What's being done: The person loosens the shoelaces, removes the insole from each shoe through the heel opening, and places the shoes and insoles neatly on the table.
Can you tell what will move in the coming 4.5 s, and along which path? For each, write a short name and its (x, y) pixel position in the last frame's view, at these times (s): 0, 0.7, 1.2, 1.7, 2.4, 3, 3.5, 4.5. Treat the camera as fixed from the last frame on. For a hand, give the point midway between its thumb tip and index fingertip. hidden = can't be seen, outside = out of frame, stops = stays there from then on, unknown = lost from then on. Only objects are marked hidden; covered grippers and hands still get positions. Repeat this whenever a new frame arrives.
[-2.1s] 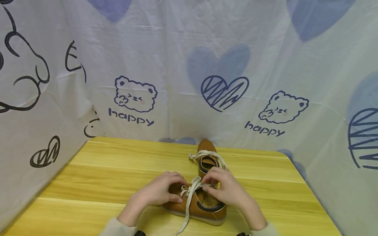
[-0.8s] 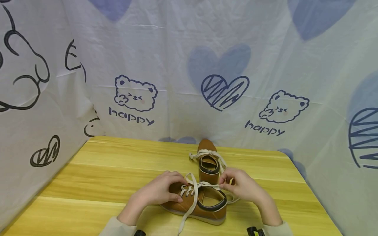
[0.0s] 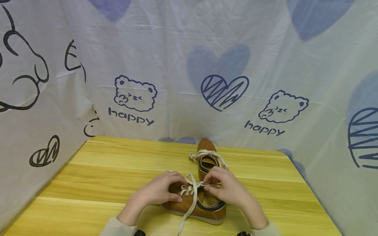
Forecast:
right hand: (203, 182) (202, 182) (211, 177) (219, 177) (209, 177) (202, 183) (207, 179) (220, 177)

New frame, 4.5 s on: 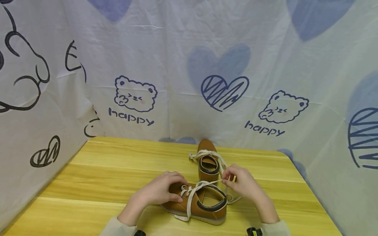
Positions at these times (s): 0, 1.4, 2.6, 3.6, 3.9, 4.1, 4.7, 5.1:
right hand: (220, 177) (204, 183) (219, 175) (209, 178) (204, 184) (204, 184) (207, 180) (213, 175)

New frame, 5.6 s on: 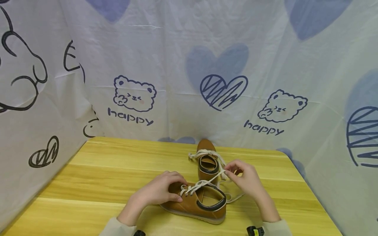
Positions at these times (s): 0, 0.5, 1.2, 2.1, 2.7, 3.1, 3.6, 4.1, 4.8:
brown leather shoe: (194, 204) (194, 204) (194, 204) (194, 204) (194, 204) (192, 204) (184, 198) (179, 192) (179, 188)
white shoelace: (203, 184) (207, 183) (210, 185) (203, 183) (203, 183) (199, 185) (190, 185) (185, 180) (183, 174)
left hand: (185, 189) (185, 189) (185, 189) (185, 189) (185, 189) (180, 189) (171, 186) (175, 180) (174, 177)
right hand: (222, 169) (233, 162) (243, 170) (219, 171) (207, 184) (206, 187) (196, 190) (186, 185) (185, 177)

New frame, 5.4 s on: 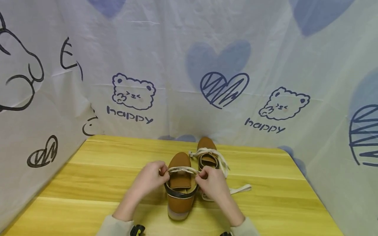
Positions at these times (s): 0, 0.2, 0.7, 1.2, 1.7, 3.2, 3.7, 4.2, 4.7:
brown leather shoe: (181, 186) (180, 184) (178, 185) (177, 187) (176, 187) (178, 195) (184, 199) (189, 199) (191, 200)
white shoelace: (182, 170) (182, 167) (180, 166) (180, 167) (181, 168) (185, 175) (188, 178) (189, 182) (190, 184)
left hand: (165, 172) (161, 169) (161, 169) (169, 174) (168, 152) (172, 163) (172, 173) (175, 185) (178, 189)
right hand: (197, 175) (199, 174) (195, 174) (187, 176) (184, 184) (184, 204) (202, 202) (217, 192) (218, 188)

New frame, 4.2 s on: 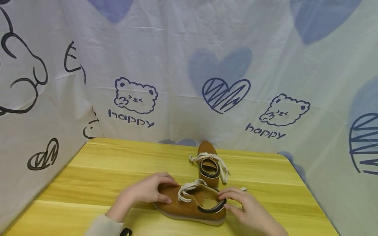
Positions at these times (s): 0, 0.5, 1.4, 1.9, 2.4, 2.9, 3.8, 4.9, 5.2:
right hand: (218, 197) (219, 193) (208, 191) (206, 194) (206, 194) (207, 193) (205, 190) (206, 187) (206, 185)

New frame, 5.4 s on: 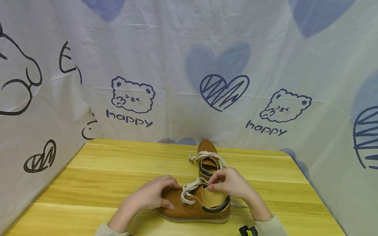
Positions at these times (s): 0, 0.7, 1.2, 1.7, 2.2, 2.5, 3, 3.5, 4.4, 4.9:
tan insole: (214, 199) (217, 199) (219, 198) (216, 199) (215, 200) (215, 200) (216, 200) (218, 199) (224, 198) (227, 198)
right hand: (206, 184) (214, 186) (218, 185) (211, 196) (213, 203) (213, 202) (216, 200) (220, 199) (230, 199) (234, 200)

